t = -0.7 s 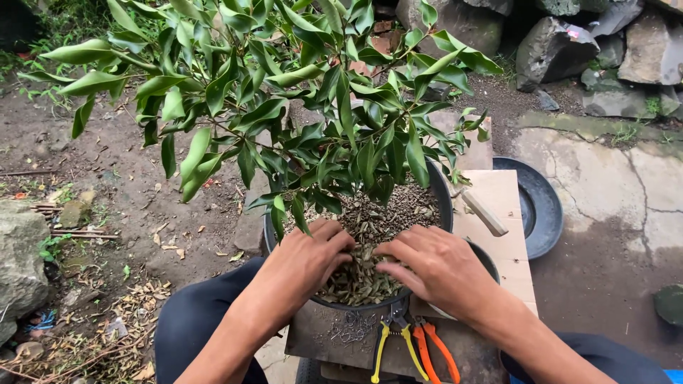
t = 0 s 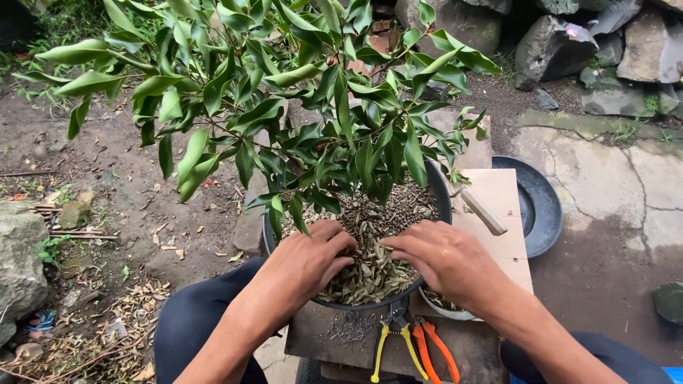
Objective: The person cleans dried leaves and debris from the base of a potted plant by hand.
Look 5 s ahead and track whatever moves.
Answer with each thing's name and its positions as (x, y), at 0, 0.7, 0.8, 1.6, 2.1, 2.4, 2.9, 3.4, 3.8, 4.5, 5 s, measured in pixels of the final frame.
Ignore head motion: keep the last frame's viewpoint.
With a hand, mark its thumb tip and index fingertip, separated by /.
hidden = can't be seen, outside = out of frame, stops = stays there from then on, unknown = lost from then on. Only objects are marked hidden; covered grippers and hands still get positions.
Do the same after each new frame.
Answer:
left hand: (354, 261)/(350, 250) (359, 266)/(345, 240) (358, 274)/(340, 239) (336, 296)/(327, 251) (349, 274)/(339, 243) (347, 274)/(331, 245) (342, 284)/(335, 255) (346, 275)/(339, 256) (349, 265)/(340, 250) (347, 256)/(342, 251) (347, 256)/(339, 249)
right hand: (402, 259)/(382, 238) (466, 258)/(453, 249) (457, 257)/(460, 247) (392, 292)/(387, 240) (395, 236)/(382, 220) (381, 234)/(380, 220) (375, 246)/(376, 238) (384, 251)/(385, 246) (380, 267)/(385, 259) (372, 282)/(377, 261) (397, 261)/(384, 251)

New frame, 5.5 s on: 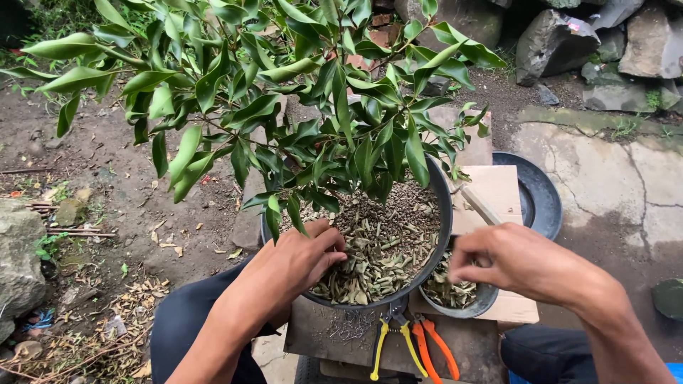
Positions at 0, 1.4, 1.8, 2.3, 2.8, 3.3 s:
left hand: (344, 255)/(332, 251) (353, 279)/(345, 245) (342, 299)/(339, 232) (332, 270)/(349, 231) (340, 301)/(333, 230) (348, 257)/(343, 226)
right hand: (450, 280)/(456, 281) (371, 273)/(372, 244) (380, 292)/(380, 232) (378, 270)/(374, 231) (375, 278)/(378, 229) (381, 265)/(373, 238)

